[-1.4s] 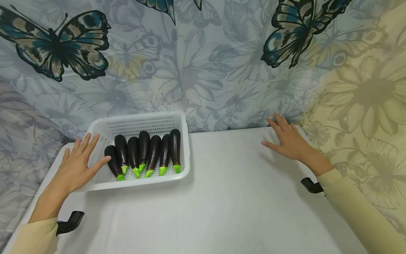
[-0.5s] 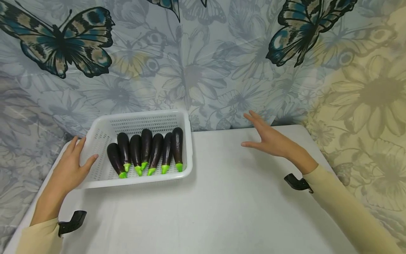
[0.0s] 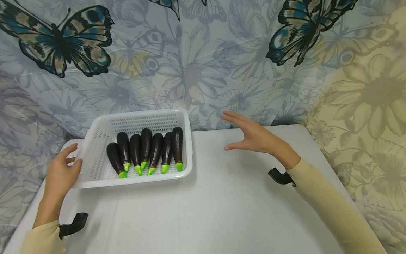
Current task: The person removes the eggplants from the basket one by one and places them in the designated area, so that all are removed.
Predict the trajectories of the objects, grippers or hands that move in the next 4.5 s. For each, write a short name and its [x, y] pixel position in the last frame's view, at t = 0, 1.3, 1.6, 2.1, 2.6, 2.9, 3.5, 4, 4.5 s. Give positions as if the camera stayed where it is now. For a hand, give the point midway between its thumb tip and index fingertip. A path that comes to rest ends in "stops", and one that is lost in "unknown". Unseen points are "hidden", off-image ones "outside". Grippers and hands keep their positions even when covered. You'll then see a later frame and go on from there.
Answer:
right hand: [229, 134] [187, 125] [177, 129] [169, 129] [172, 136] [167, 135] [169, 134] [168, 136] [166, 132]

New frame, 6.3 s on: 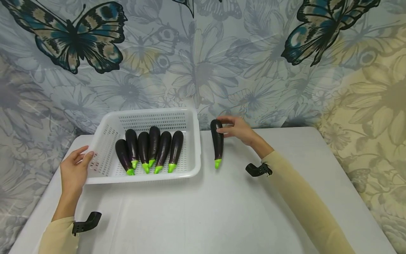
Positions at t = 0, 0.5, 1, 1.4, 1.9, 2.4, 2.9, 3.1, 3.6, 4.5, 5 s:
dark purple eggplant: [218, 141] [215, 150] [214, 150] [213, 151] [212, 151] [210, 152] stops
right hand: [223, 125] [220, 134] [220, 134] [220, 133] [217, 133] [217, 132] [217, 130] [217, 125] [215, 113] [197, 105] [185, 115]

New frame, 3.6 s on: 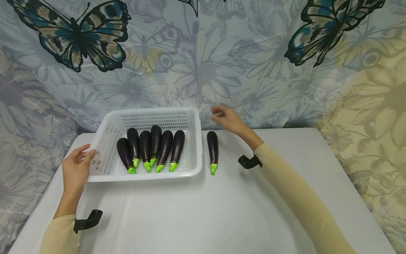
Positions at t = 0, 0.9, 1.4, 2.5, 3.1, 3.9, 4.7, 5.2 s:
dark purple eggplant: [178, 148] [178, 148] [178, 148] [177, 149] [178, 149] [173, 146] [173, 138] [182, 135]
right hand: [217, 113] [199, 105] [187, 114] [177, 135] [178, 139] [172, 133] [174, 120] [184, 117]

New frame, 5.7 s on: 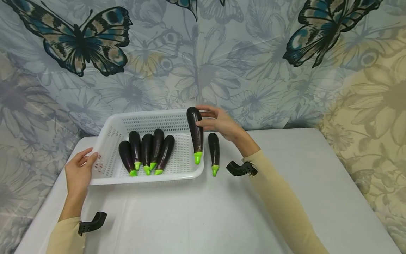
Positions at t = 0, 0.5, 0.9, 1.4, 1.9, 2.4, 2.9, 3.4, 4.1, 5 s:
dark purple eggplant: [196, 133] [211, 138] [219, 143] [226, 149] [227, 152] [226, 152] [226, 152] [225, 151] stops
right hand: [202, 115] [219, 122] [226, 127] [233, 134] [234, 137] [233, 137] [233, 138] [231, 138] [234, 130] [225, 118]

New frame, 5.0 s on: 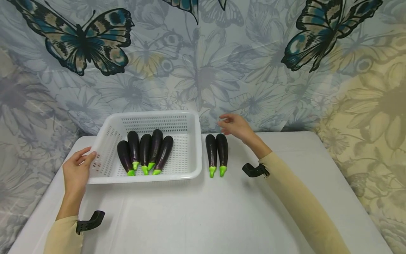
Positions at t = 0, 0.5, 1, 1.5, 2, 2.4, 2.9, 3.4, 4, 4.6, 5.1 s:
dark purple eggplant: [164, 153] [164, 153] [164, 153] [164, 153] [164, 153] [164, 153] [165, 154] [165, 151] [172, 136] [191, 132] [207, 132]
right hand: [224, 120] [208, 119] [194, 122] [181, 127] [174, 130] [174, 137] [172, 142] [173, 134] [177, 118] [197, 113] [215, 114]

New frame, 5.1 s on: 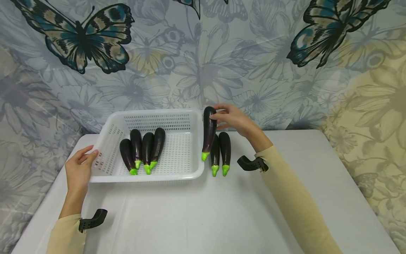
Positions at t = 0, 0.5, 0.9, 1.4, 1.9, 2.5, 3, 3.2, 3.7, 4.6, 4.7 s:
dark purple eggplant: [209, 131] [223, 135] [231, 142] [240, 149] [237, 149] stops
right hand: [218, 112] [233, 117] [241, 125] [247, 133] [244, 134] [242, 134] [244, 130] [244, 128] [238, 124] [208, 118] [204, 117]

